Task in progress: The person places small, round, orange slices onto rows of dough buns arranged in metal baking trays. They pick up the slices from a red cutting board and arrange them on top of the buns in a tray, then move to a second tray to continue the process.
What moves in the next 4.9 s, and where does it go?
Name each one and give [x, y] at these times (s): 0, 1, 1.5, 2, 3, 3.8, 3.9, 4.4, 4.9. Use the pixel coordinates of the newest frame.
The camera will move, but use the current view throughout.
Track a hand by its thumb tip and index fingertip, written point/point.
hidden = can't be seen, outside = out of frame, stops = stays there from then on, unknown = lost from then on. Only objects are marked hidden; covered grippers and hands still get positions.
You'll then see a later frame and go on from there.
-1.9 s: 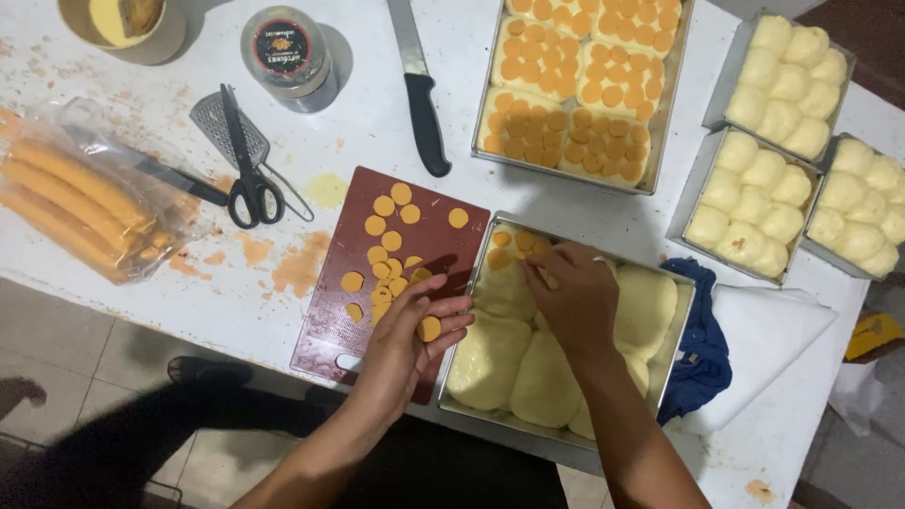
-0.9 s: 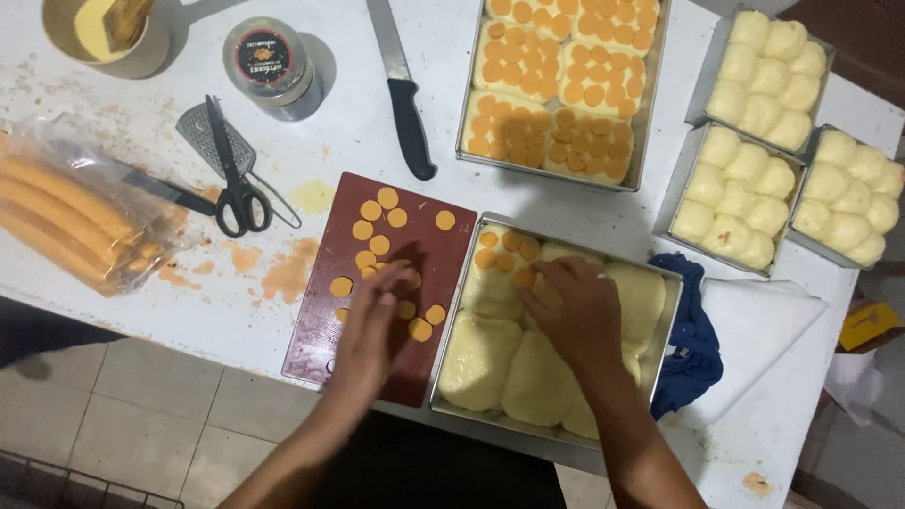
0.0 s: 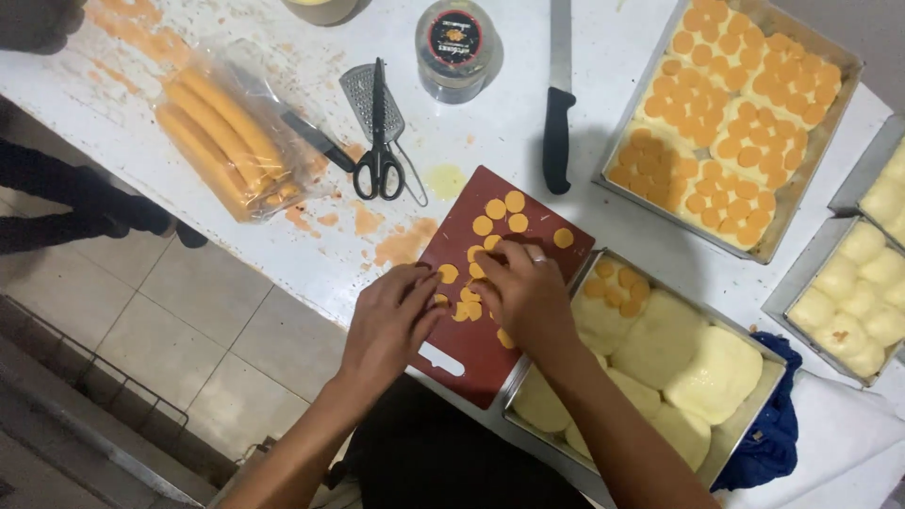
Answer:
round orange slice: hidden [505, 284] [538, 299] [536, 296] [626, 328] [618, 325] stops
round orange slice: hidden [451, 282] [458, 281] [485, 296] [549, 331] [528, 328] [530, 328] [535, 327] [581, 339]
left hand: [444, 304]/[441, 273] [451, 282]/[455, 272] [468, 288]/[478, 261] [472, 285]/[498, 267] [569, 349]/[566, 328] [554, 345]/[545, 309] [556, 344]/[545, 308] [561, 337]/[549, 306] [597, 352]/[601, 313]
right hand: [472, 281]/[477, 259] [505, 289]/[514, 280] [539, 308]/[543, 292] [546, 302]/[545, 291] [639, 356]/[635, 339] [616, 350]/[614, 351] [611, 351]/[611, 352] [622, 348]/[616, 336] [592, 356]/[600, 344]

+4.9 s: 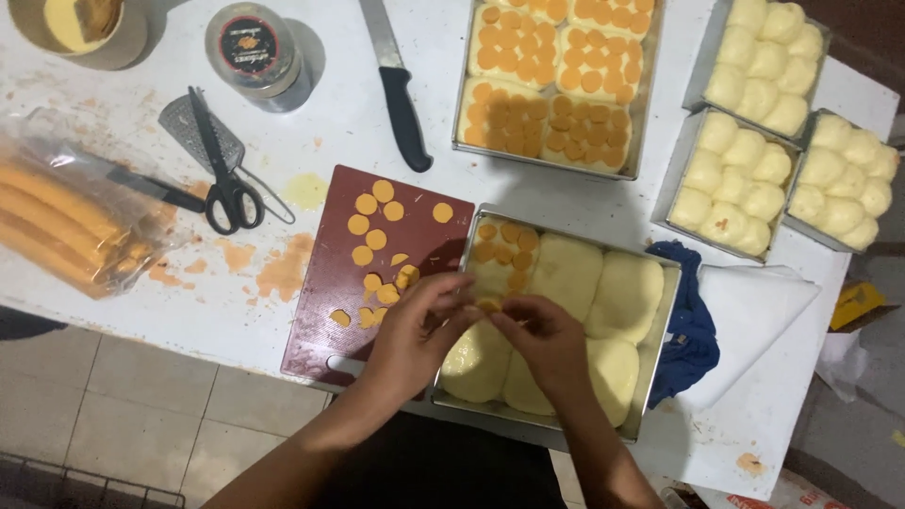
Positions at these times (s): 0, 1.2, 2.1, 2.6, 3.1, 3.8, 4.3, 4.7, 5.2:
round orange slice: [488, 304] [512, 299] [512, 299] [512, 299] [512, 299] [512, 299] hidden hidden hidden
round orange slice: hidden hidden hidden hidden [312, 276] [325, 277] [354, 291] [362, 298] [388, 299]
round orange slice: hidden hidden [435, 309] [433, 311] hidden hidden [461, 310] [482, 284] [486, 291]
left hand: [479, 316]/[472, 278] [362, 327]/[368, 311] [403, 329]/[430, 306] [369, 287]/[370, 258] [300, 286]/[305, 272] [321, 288]/[316, 270] [350, 299]/[349, 285] [356, 304]/[357, 291] [384, 317]/[379, 304]
right hand: [493, 318]/[501, 304] [428, 327]/[421, 327] [492, 296]/[496, 304] [443, 303]/[440, 306] [443, 317]/[432, 301] [443, 335]/[420, 314] [457, 315]/[458, 309] [485, 277]/[484, 274] [497, 287]/[488, 285]

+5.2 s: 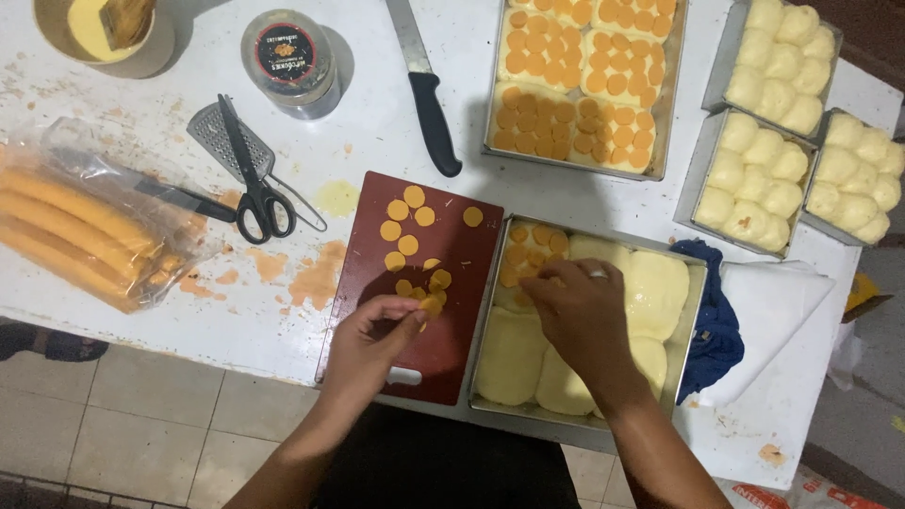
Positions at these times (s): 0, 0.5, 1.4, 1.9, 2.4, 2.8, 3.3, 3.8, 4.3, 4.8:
round orange slice: [431, 303] [509, 312] [503, 293] hidden hidden hidden hidden hidden hidden hidden
left hand: [429, 321]/[421, 308] [465, 310]/[472, 284] [408, 309]/[415, 291] [408, 309]/[416, 292] [407, 308]/[418, 291] [408, 311]/[418, 293] [401, 313]/[410, 294] [394, 311]/[405, 293] [381, 303]/[384, 289] [371, 315]/[378, 291]
right hand: [534, 288]/[525, 286] [513, 317]/[512, 304] [507, 299]/[505, 303] [511, 276]/[523, 266] [505, 284]/[518, 270] [518, 274]/[528, 263] [507, 272]/[519, 264] [513, 278]/[517, 277] [449, 273]/[446, 266] [445, 274]/[437, 274]

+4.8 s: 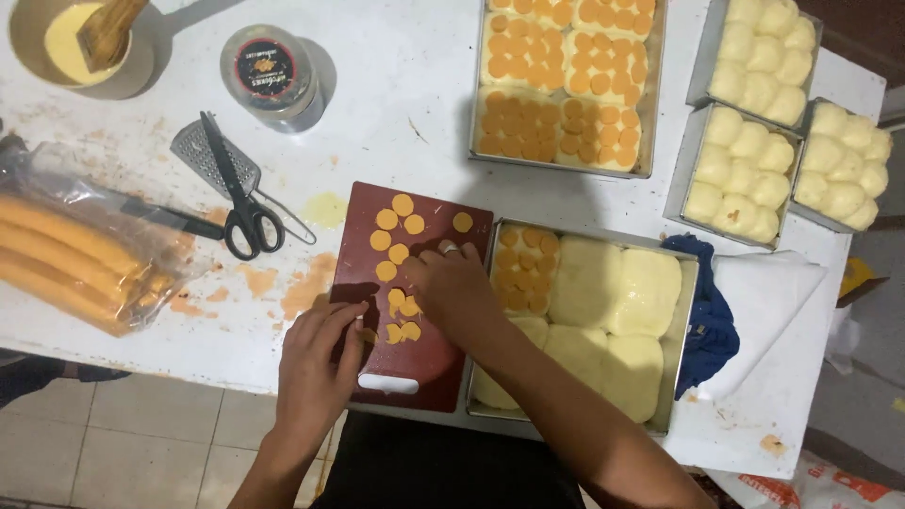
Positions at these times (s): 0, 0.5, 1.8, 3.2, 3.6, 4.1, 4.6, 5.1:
round orange slice: hidden hidden hidden hidden hidden hidden [389, 276] [422, 314]
left hand: [357, 330]/[364, 305] [371, 319]/[379, 298] [349, 338]/[358, 315] [400, 305]/[404, 313] [384, 278]/[379, 256] [384, 282]/[386, 267] [391, 281]/[390, 271] [428, 322]/[419, 312]
right hand: [432, 283]/[423, 284] [528, 240]/[528, 240] [645, 256]/[651, 246] [566, 424]/[544, 406] [403, 253]/[399, 236] [411, 281]/[404, 269] [601, 266]/[599, 228] [587, 251]/[585, 231]

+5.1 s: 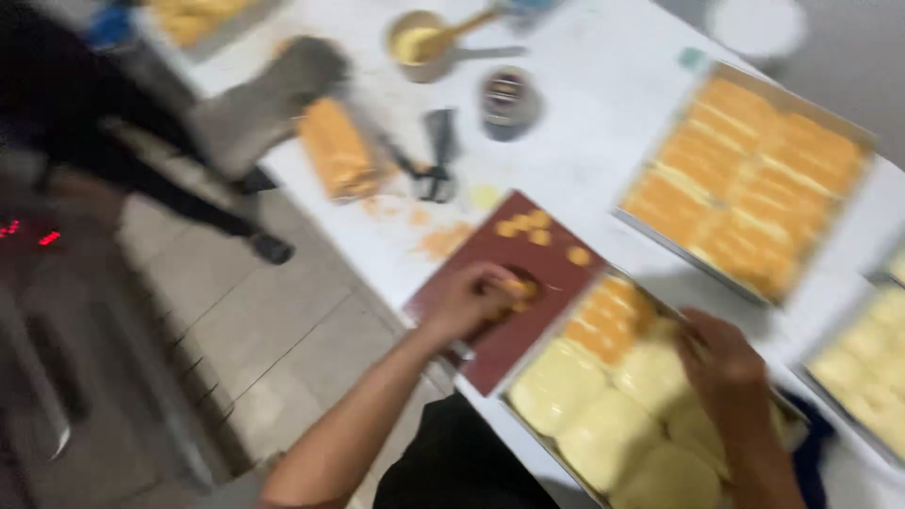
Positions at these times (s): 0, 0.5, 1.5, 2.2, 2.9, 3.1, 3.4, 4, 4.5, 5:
round orange slice: [515, 287] [561, 337] [553, 374] [479, 306] hidden hidden hidden hidden hidden hidden
round orange slice: [540, 238] [540, 238] [540, 238] [540, 238] [540, 238] [540, 238] [540, 238] [540, 238] [540, 238] [560, 233]
left hand: [515, 295]/[513, 285] [560, 350]/[556, 332] [564, 391]/[560, 363] [467, 311]/[464, 297] [477, 306]/[485, 290] [479, 311]/[484, 289] [487, 314]/[493, 301] [472, 309]/[493, 298] [511, 260]/[513, 239] [514, 238]/[512, 225]
right hand: [681, 333]/[688, 313] [674, 347]/[669, 332] [704, 352]/[709, 351] [647, 323]/[629, 303] [533, 290]/[538, 285] [523, 320]/[527, 306] [519, 317]/[524, 309] [513, 323]/[513, 316] [552, 253]/[564, 248] [565, 233]/[573, 212]

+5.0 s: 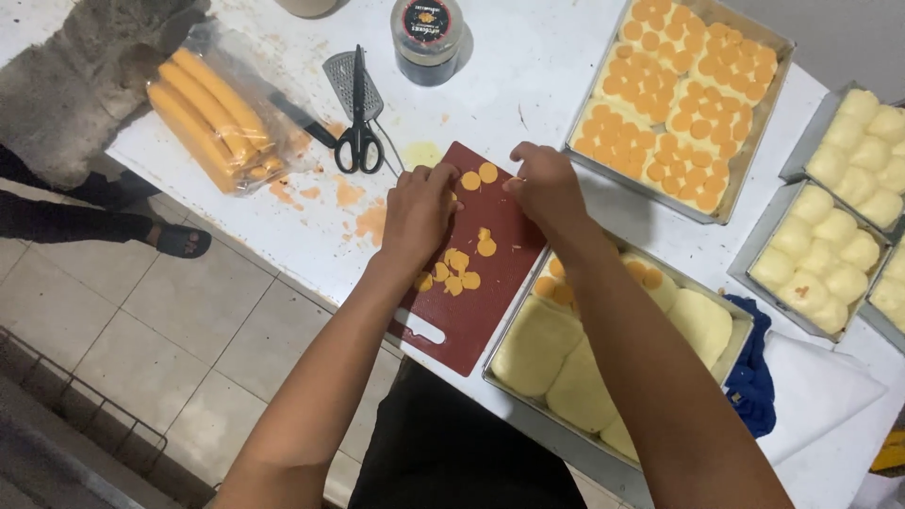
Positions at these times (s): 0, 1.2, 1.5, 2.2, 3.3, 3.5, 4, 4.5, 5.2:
round orange slice: [452, 197] [593, 268] [629, 286] [620, 290] stops
round orange slice: [508, 185] [666, 301] [658, 298] [653, 296] hidden hidden [639, 299] stops
round orange slice: [488, 173] [488, 173] [488, 173] [488, 173] [496, 178] [496, 173] [559, 235] [633, 308] [637, 309]
round orange slice: [536, 208] [536, 208] [536, 208] [536, 208] [538, 203] [542, 198] [655, 317] [661, 320] [646, 316]
left hand: [459, 199]/[455, 185] [624, 284]/[627, 285] [622, 286]/[624, 290] [618, 279]/[624, 277] [493, 185]/[502, 168] [494, 184]/[500, 169] [589, 291]/[603, 285] [624, 311]/[620, 310] [634, 301]/[628, 309]
right hand: [511, 183]/[516, 159] [665, 306]/[683, 280] [658, 302]/[661, 291] [661, 301]/[660, 291] [531, 207]/[541, 194] [535, 205]/[543, 193] [653, 322]/[658, 309] [660, 329]/[656, 318] [641, 329]/[641, 321]

